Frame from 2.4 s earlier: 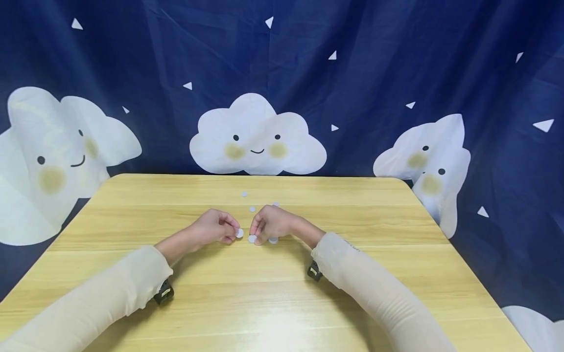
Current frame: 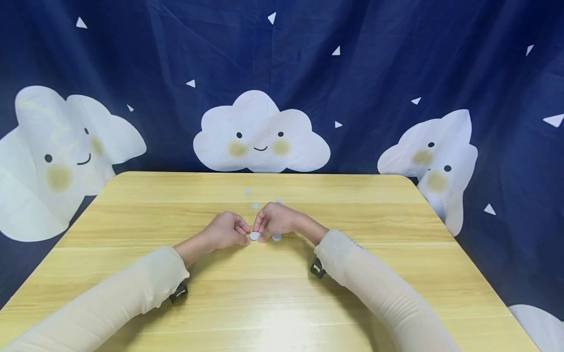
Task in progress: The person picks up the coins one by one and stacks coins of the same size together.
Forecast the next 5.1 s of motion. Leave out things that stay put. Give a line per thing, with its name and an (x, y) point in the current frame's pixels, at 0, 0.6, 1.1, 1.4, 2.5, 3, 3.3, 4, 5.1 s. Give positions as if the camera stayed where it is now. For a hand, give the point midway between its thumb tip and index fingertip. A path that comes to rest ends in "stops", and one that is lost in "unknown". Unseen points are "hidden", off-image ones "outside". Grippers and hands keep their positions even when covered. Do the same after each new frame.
small silver coin: (256, 205) (256, 205) (256, 205) (256, 205) (256, 206) (255, 206) (253, 209) (237, 221) (234, 234)
left hand: (247, 240) (249, 240) (249, 240) (249, 240) (251, 207) (254, 208) (251, 211) (235, 223) (231, 236)

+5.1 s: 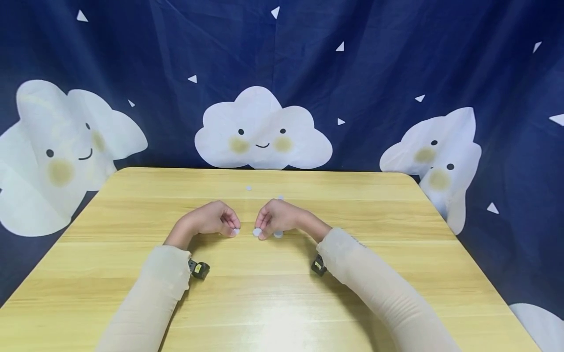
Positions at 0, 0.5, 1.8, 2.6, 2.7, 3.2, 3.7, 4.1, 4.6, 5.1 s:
small silver coin: (281, 198) hidden (281, 198) (280, 198) (280, 199) (278, 201) (271, 206) (259, 213) (248, 221) (242, 227)
right hand: (256, 235) (258, 232) (282, 200) (279, 200) (279, 200) (277, 201) (270, 205) (258, 212) (247, 219) (241, 225)

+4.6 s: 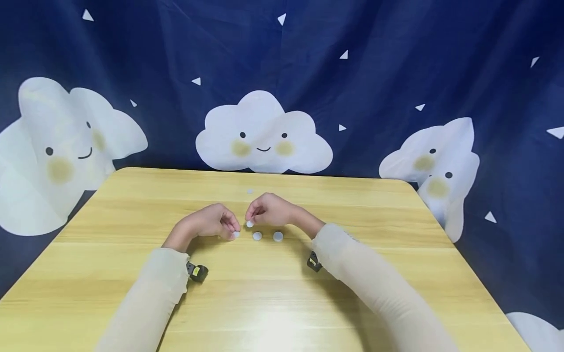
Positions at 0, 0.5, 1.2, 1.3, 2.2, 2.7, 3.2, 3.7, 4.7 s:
small silver coin: (249, 224) (243, 230) (239, 233) stops
left hand: (233, 236) (232, 236) (230, 236) (230, 236) (229, 237) (227, 238) (228, 238) (223, 231) (235, 198)
right hand: (248, 222) (242, 228) (239, 231) (239, 231) (237, 231) (237, 235) stops

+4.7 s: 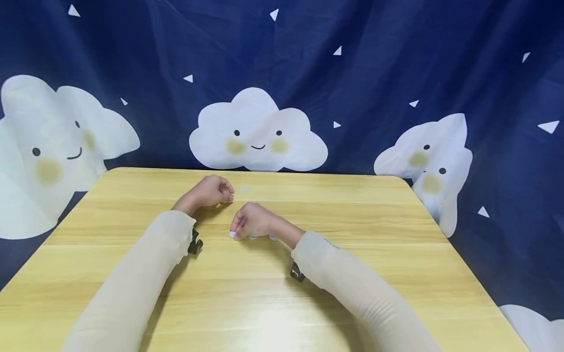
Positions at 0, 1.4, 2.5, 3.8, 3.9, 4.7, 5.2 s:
small silver coin: (246, 190) (245, 191) (235, 193) (224, 216) (224, 218) (229, 232) (231, 233)
left hand: (229, 198) (242, 192) (230, 191) (220, 215) (220, 216) (223, 233) (226, 236)

